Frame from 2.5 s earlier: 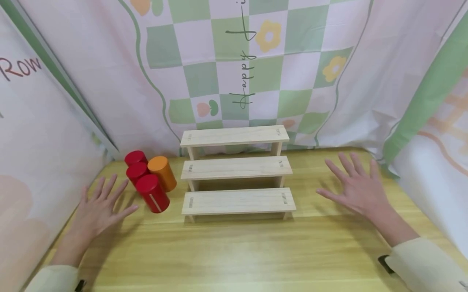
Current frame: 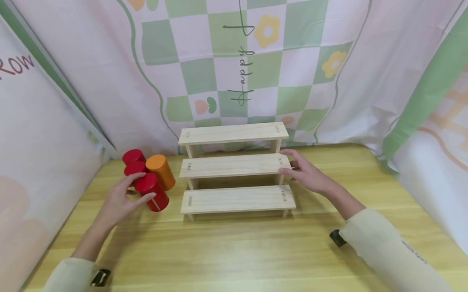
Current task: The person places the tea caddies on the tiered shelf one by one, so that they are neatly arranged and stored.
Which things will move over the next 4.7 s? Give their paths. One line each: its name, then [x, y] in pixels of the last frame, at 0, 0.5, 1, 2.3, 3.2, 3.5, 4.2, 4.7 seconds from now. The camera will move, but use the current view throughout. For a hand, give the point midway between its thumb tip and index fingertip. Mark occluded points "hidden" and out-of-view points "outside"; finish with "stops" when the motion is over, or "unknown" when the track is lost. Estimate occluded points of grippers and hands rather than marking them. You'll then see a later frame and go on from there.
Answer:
red tea caddy with gold stripe: [152, 192] [153, 192] [156, 191] [159, 182] [160, 173] [164, 172] [189, 169] [195, 167]
left hand: [160, 184] [161, 183] [163, 181] [164, 171] [164, 160] [169, 160] [193, 155] [201, 152]

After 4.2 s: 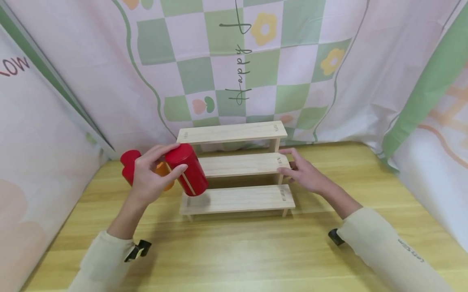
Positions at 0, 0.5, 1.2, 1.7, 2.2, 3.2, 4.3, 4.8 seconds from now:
red tea caddy with gold stripe: [186, 170] [193, 168] [204, 163] [216, 158] [230, 153] [253, 147] stops
left hand: [191, 156] [198, 152] [212, 149] [222, 143] [239, 140] [264, 133] [265, 133] [242, 138]

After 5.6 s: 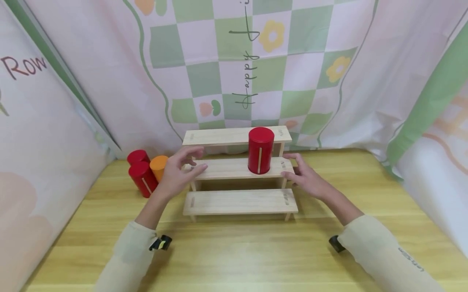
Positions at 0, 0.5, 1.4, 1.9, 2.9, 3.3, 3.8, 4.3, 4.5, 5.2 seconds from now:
red tea caddy with gold stripe: [143, 179] [143, 179] [143, 179] [145, 180] [144, 179] [144, 177] [141, 175] [133, 168] [133, 164] [145, 160]
left hand: [215, 158] [185, 159] [153, 167] [153, 169] [150, 167] [149, 164] [147, 162] [140, 154] [138, 151] [148, 145]

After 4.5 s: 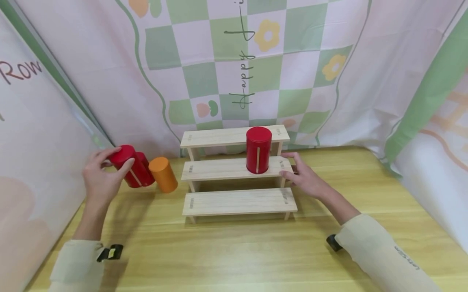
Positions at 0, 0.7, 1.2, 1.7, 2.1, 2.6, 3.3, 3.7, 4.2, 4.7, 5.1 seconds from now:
red tea caddy with gold stripe: [129, 166] [140, 162] [154, 160] [165, 159] [174, 157] [184, 155] [192, 155] [197, 154] [202, 153] stops
left hand: [136, 153] [145, 147] [159, 146] [169, 144] [178, 142] [189, 141] [199, 141] [205, 141] [210, 140] [213, 139] [215, 139]

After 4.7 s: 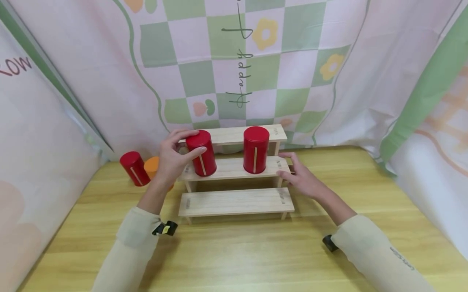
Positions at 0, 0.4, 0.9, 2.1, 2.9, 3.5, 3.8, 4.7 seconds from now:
left hand: [210, 139] [212, 139] [214, 139] [184, 145] [160, 157] [161, 162] [162, 163] [165, 166]

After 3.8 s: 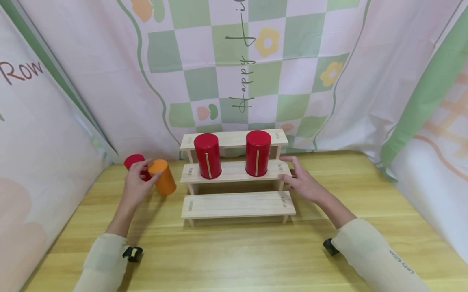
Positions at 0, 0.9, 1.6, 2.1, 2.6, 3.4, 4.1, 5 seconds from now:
orange tea caddy: [162, 178] [163, 178] [163, 174] [159, 171] [158, 167] [163, 165] [169, 167] [188, 180]
left hand: [165, 166] [168, 168] [167, 164] [164, 161] [162, 156] [163, 155] [169, 158] [187, 171]

